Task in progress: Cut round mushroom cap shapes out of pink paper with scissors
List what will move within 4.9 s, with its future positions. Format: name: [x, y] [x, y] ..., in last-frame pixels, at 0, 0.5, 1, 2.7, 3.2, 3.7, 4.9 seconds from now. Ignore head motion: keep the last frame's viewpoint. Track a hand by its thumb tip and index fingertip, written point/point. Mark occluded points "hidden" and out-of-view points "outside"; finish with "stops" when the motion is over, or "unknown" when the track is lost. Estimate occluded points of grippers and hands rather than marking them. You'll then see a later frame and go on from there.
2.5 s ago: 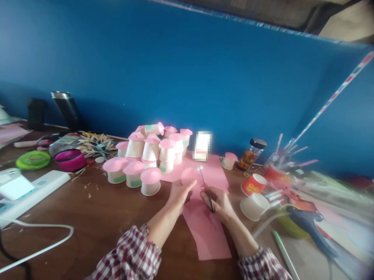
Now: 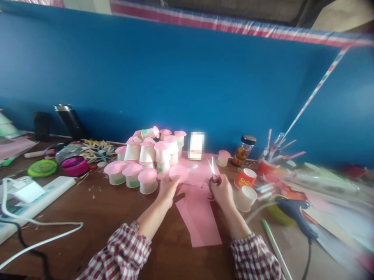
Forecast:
round pink paper cutout: [178, 173] [192, 174] [191, 172] hidden hidden hidden hidden
left hand: [183, 176]/[181, 176] [194, 179]/[191, 177] [194, 175]/[189, 171] unknown

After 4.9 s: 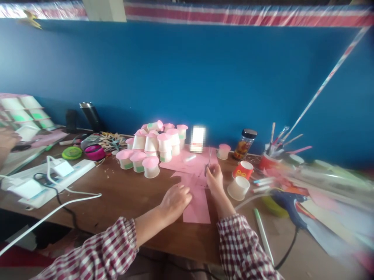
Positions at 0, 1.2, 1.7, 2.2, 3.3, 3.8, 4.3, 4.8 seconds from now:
long pink paper sheet: [197, 205] [176, 210] [175, 220] [177, 213] [177, 214] [178, 215] [183, 220] [183, 220]
small pink paper piece: hidden hidden hidden hidden [170, 191] [177, 192] [182, 193] [191, 198]
curved pink paper offcut: [200, 183] [197, 193] [200, 202] [200, 199] [201, 197] [201, 197] [201, 197] hidden
left hand: [189, 195]/[187, 199] [175, 264]/[178, 208] [177, 255]/[180, 225] [178, 228]/[176, 198] [175, 203]/[173, 190] [178, 204]/[177, 194] [173, 198]/[176, 201] [188, 199]/[188, 194]

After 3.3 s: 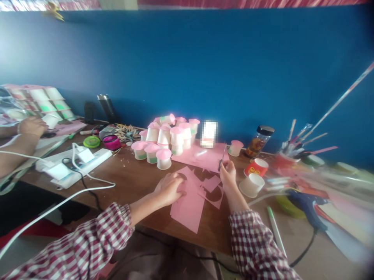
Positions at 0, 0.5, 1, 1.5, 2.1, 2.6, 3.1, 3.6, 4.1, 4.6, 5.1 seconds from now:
long pink paper sheet: [189, 205] [190, 206] [195, 211] stops
small pink paper piece: [182, 183] [189, 184] [194, 186] [203, 191] [203, 192] [201, 190] stops
left hand: [187, 194]/[185, 182] [190, 195]/[189, 186] [186, 189]/[188, 193] [200, 191]/[200, 186] [191, 187]/[192, 181] [191, 190]/[188, 184] [192, 190]/[186, 185] [192, 196]/[186, 183] [195, 199]/[188, 183] [196, 203]/[189, 184] [188, 187]/[188, 186]

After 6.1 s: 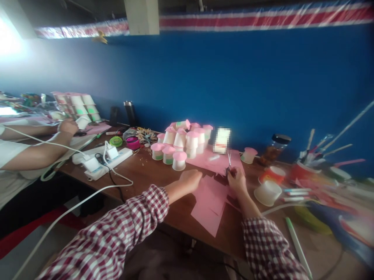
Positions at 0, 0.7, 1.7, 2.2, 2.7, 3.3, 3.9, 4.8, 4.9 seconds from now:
small pink paper piece: [213, 191] [213, 190] [216, 170] [215, 176] [212, 176] [216, 168] stops
left hand: [199, 182]/[199, 183] [194, 188]/[196, 195] [206, 166]/[208, 166] [208, 174]/[208, 166] [210, 170]/[209, 167] [218, 167]/[218, 169] [216, 173]/[212, 179] stops
right hand: [226, 169]/[230, 172] [226, 169]/[230, 171] [230, 164]/[230, 166] [228, 166]/[230, 162] [220, 171]/[223, 166] [225, 167]/[229, 164] stops

